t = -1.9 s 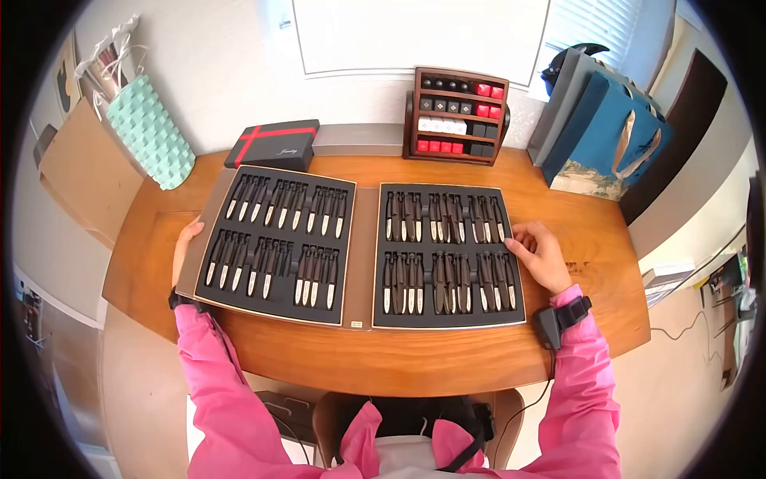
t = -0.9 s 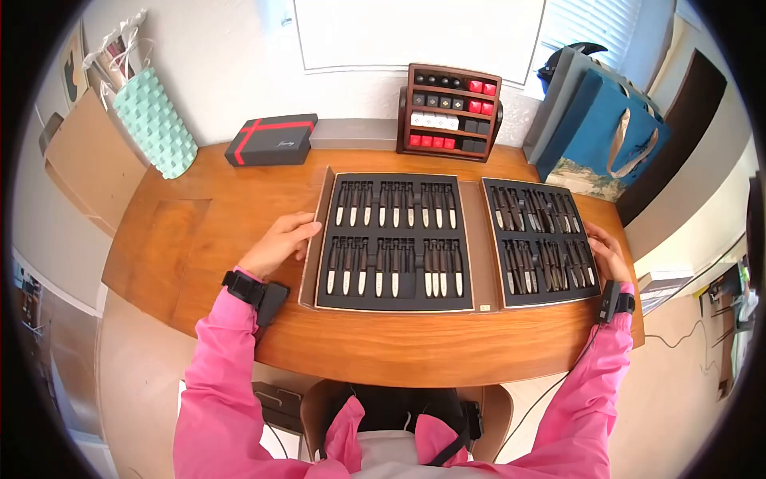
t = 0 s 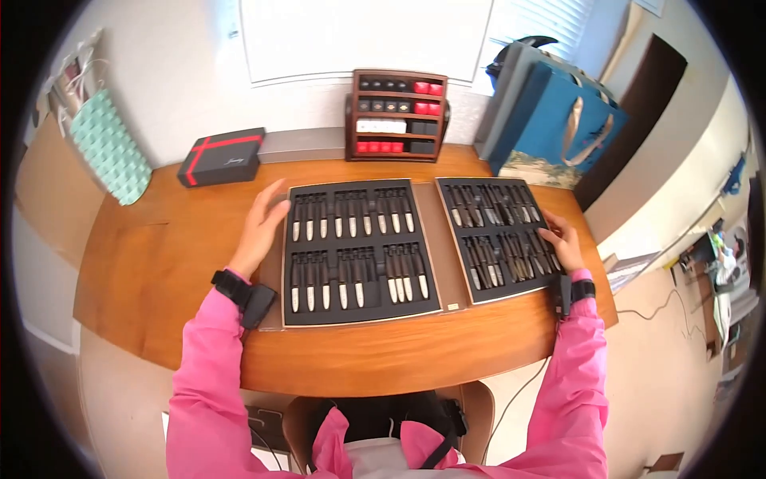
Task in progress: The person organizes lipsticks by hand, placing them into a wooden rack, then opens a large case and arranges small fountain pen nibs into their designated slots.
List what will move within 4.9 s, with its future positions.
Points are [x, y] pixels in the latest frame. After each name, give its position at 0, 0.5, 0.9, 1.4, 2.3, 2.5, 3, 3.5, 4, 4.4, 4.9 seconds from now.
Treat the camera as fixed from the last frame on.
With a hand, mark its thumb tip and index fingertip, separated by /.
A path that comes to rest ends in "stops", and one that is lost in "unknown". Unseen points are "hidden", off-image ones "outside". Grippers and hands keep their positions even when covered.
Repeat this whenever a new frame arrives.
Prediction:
small bunch of dark pen nibs: hidden [486, 203] [476, 197] [442, 199] [359, 215] [351, 219] stops
larger bunch of dark pen nibs: hidden hidden hidden hidden hidden hidden hidden [503, 198] [500, 195] [501, 187] [458, 185]
left hand: [285, 206]/[283, 184] [277, 202]/[286, 194] [279, 204]/[289, 199] stops
right hand: [540, 230]/[540, 211] [499, 189]/[522, 191] [449, 198]/[488, 195] [443, 212]/[456, 202] [361, 234]/[355, 202] [376, 237]/[366, 196] unknown

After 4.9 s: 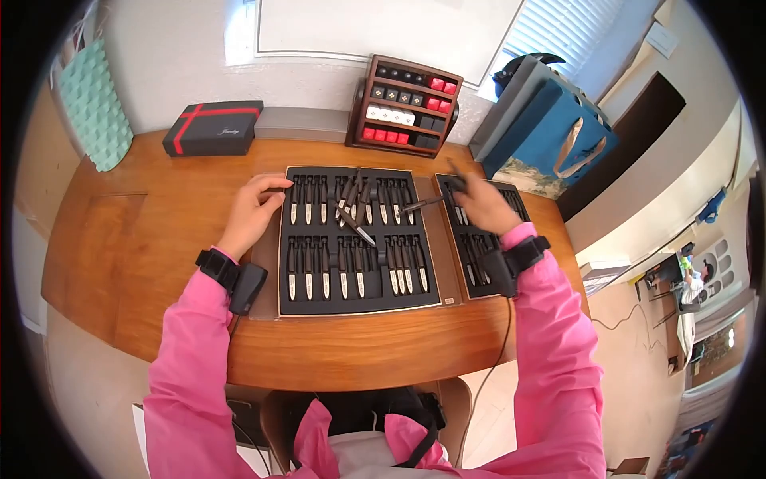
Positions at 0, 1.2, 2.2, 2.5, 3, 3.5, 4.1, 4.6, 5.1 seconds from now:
large open nib case with black trays: [437, 237] [437, 237] [437, 237] [437, 238] [324, 255] [301, 266] stops
larger bunch of dark pen nibs: [457, 183] [235, 232] stops
dark pen nib with silver tip: hidden hidden hidden hidden hidden hidden [424, 219] [420, 214] [409, 224]
left hand: [278, 196]/[288, 184] [278, 196]/[289, 185] [292, 217]/[293, 175] [286, 215]/[295, 185] [184, 236]/[193, 204] [294, 183]/[308, 159] [368, 198]/[374, 190] [367, 203]/[376, 189] [366, 205]/[374, 190]
right hand: [457, 194]/[461, 185] [480, 246]/[489, 207] [481, 251]/[494, 217] [528, 246]/[538, 232] [458, 285]/[472, 253] [454, 232]/[459, 198] [425, 228]/[433, 220] [418, 221]/[432, 223] [402, 205]/[402, 207]

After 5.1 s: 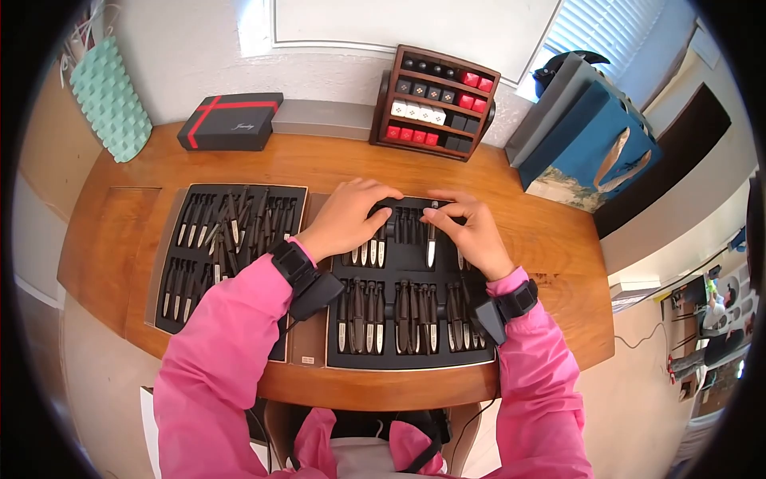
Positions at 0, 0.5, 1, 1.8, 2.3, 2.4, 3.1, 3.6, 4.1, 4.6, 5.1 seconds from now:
dark pen nib with silver tip: hidden hidden hidden [420, 314] [420, 311] [418, 311] [434, 219] [422, 236] stops
right hand: [425, 217]/[426, 217] [436, 227]/[442, 210] [435, 268]/[432, 245] [460, 244]/[473, 225] [419, 328]/[444, 318] [420, 328]/[443, 318] [445, 229]/[447, 219] [422, 246]/[434, 245] [425, 256]/[425, 236] stops

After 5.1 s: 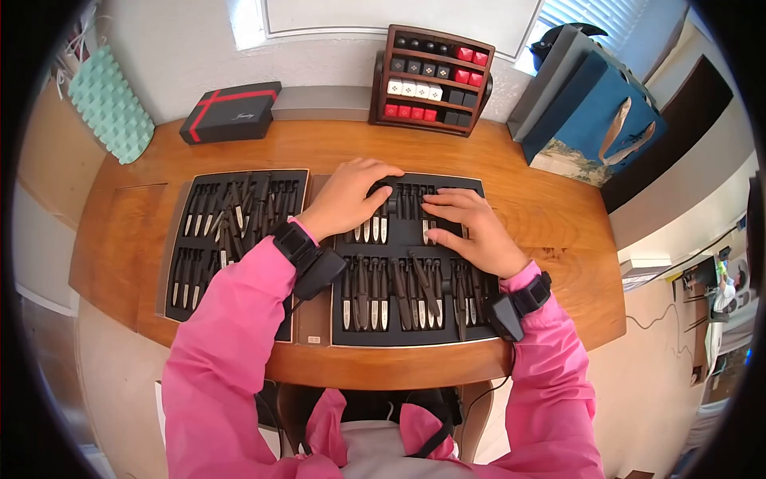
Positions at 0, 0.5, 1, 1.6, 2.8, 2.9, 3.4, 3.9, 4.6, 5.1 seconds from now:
dark pen nib with silver tip: [425, 284] [429, 272] [429, 219] [423, 209] [419, 214] stops
dark pen nib with silver tip: [402, 296] [402, 296] [402, 296] [402, 296] [402, 296] [402, 296] [402, 296] [402, 296] [399, 292] [403, 218]
left hand: [385, 190]/[396, 174] [386, 191]/[397, 173] [422, 211]/[426, 193] [416, 191]/[408, 189] [414, 199]/[414, 166] [415, 201]/[416, 167] [417, 203]/[418, 171] [418, 201]/[417, 172] [384, 283]/[395, 273] [400, 203]/[400, 203]
right hand: [430, 235]/[427, 208] [420, 274]/[437, 267] [429, 221]/[426, 218] [427, 239]/[432, 207] [424, 245]/[423, 218] [422, 247]/[422, 226] [412, 275]/[422, 228] [421, 240]/[417, 222] [429, 231]/[420, 220] [433, 220]/[427, 206]

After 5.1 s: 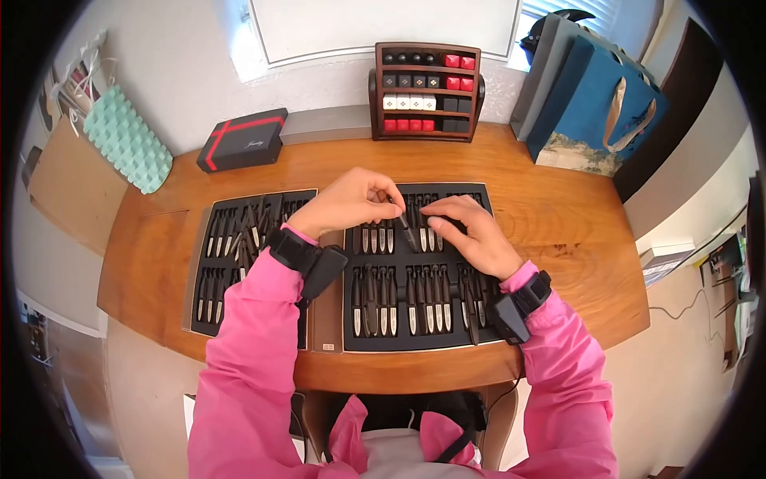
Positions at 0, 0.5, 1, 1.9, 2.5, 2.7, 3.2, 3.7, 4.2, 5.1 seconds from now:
dark pen nib with silver tip: hidden hidden hidden hidden hidden hidden [382, 223] [390, 189] [406, 224] [406, 226]
left hand: [401, 214]/[402, 213] [412, 216]/[414, 193] [412, 206]/[411, 172] [377, 251]/[388, 208] [376, 246]/[387, 201] [375, 247]/[388, 202] [365, 228]/[381, 213] [395, 190]/[402, 155] [405, 221]/[406, 186] [379, 214]/[403, 213]
right hand: [434, 227]/[428, 213] [428, 252]/[423, 233] [428, 251]/[420, 237] [427, 252]/[421, 230] unknown

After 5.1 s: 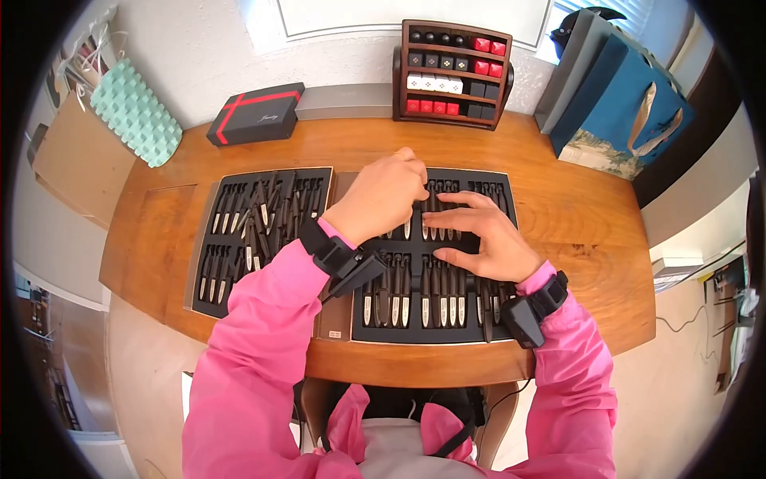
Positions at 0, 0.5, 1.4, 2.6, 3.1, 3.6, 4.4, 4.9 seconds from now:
dark pen nib with silver tip: hidden hidden hidden hidden [500, 209] [500, 206] [485, 196] [504, 184]
left hand: [397, 197]/[422, 198] [416, 176]/[421, 161] [418, 186]/[420, 165] stops
right hand: [442, 255]/[432, 226] [496, 199]/[501, 192] [481, 209]/[485, 199] [478, 222]/[476, 205] [494, 212]/[500, 189] [497, 210]/[506, 191] [485, 209]/[492, 189] [509, 194]/[506, 180]

